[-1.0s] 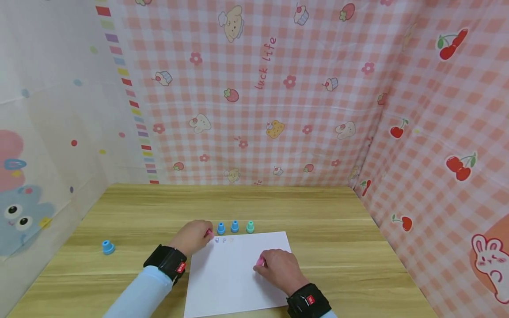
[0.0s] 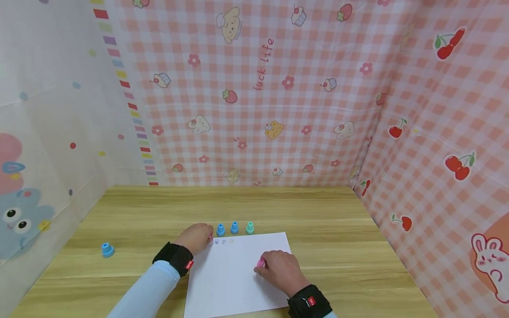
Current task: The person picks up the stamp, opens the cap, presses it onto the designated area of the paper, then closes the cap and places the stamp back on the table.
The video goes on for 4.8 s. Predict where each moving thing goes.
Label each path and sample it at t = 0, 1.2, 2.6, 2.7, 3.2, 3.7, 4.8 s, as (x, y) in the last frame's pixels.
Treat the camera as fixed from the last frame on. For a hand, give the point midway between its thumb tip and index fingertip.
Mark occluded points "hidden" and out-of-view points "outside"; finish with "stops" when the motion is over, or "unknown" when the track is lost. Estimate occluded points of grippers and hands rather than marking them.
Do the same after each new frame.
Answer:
pink stamp: (211, 239) (213, 241) hidden hidden (207, 234) (215, 237) (251, 250)
left hand: (213, 236) (213, 237) (215, 235) (214, 235) (211, 233) (219, 235) (254, 247)

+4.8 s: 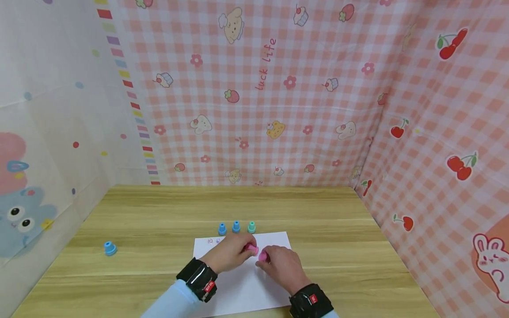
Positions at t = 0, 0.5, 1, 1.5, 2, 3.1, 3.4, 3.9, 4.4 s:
pink stamp: (253, 249) (256, 253) (256, 250) (256, 251) (247, 245) (217, 217) (209, 216) (209, 221) (212, 227)
pink stamp cap: (262, 256) (262, 256) (262, 253) (261, 254) (252, 248) (220, 220) (211, 219) hidden hidden
left hand: (255, 246) (259, 250) (261, 248) (260, 250) (250, 244) (222, 216) (215, 216) (213, 220) (215, 224)
right hand: (258, 258) (257, 258) (258, 253) (256, 254) (258, 253) (264, 263) (264, 263) stops

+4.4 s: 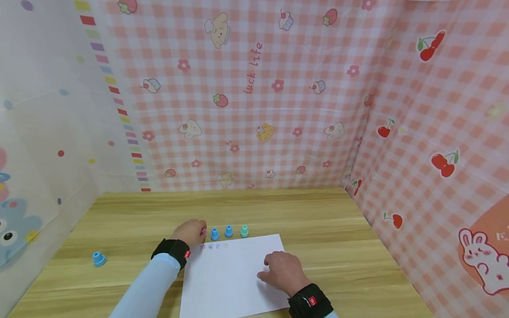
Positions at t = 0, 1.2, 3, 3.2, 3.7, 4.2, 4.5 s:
blue stamp: (98, 257) (98, 257) hidden hidden hidden (173, 236) (186, 236)
blue stamp cap: (99, 262) (99, 262) hidden hidden hidden (177, 239) (190, 238)
left hand: (207, 229) (177, 228) (119, 245) (129, 243) (158, 239) (177, 234) (191, 234)

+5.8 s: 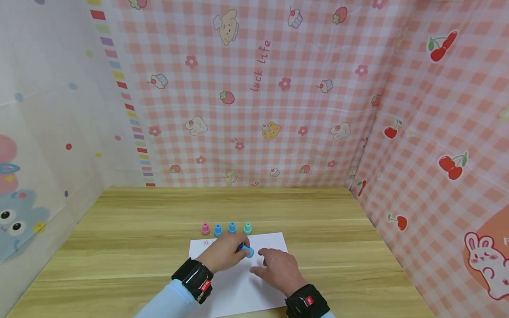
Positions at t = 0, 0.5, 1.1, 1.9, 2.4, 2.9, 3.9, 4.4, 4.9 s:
blue stamp: (246, 249) (252, 252) (252, 253) (247, 252) (233, 246) (218, 240) (199, 239) stops
blue stamp cap: (251, 253) (257, 256) (257, 256) (258, 261) (260, 260) stops
left hand: (249, 247) (254, 250) (255, 252) (248, 250) (236, 245) (221, 240) (204, 235) stops

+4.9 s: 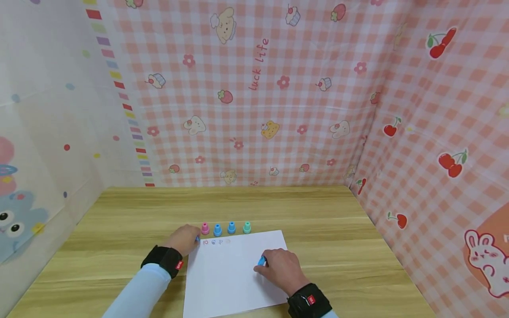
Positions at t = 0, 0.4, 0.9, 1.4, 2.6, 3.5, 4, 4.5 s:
blue stamp: (197, 239) (198, 240) (198, 241) (197, 240) (194, 234) (215, 235) (233, 239) (246, 245)
left hand: (201, 237) (201, 237) (202, 238) (202, 237) (200, 233) (220, 232) (236, 236) (247, 242)

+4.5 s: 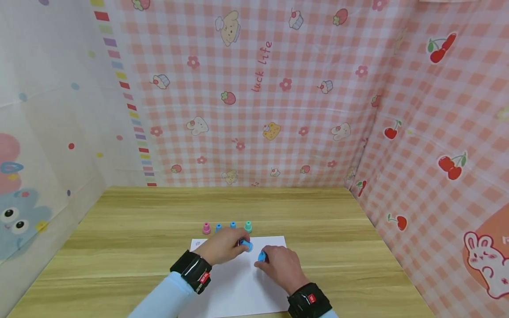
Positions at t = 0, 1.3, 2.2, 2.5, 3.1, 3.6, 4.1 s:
blue stamp: (247, 245) (256, 250) (254, 247) (253, 244) (255, 227) (264, 223) hidden
blue stamp cap: (262, 256) (262, 254) (260, 251) (258, 247) (258, 233) (265, 229) hidden
left hand: (248, 242) (258, 248) (257, 246) (255, 243) (258, 227) (266, 221) unknown

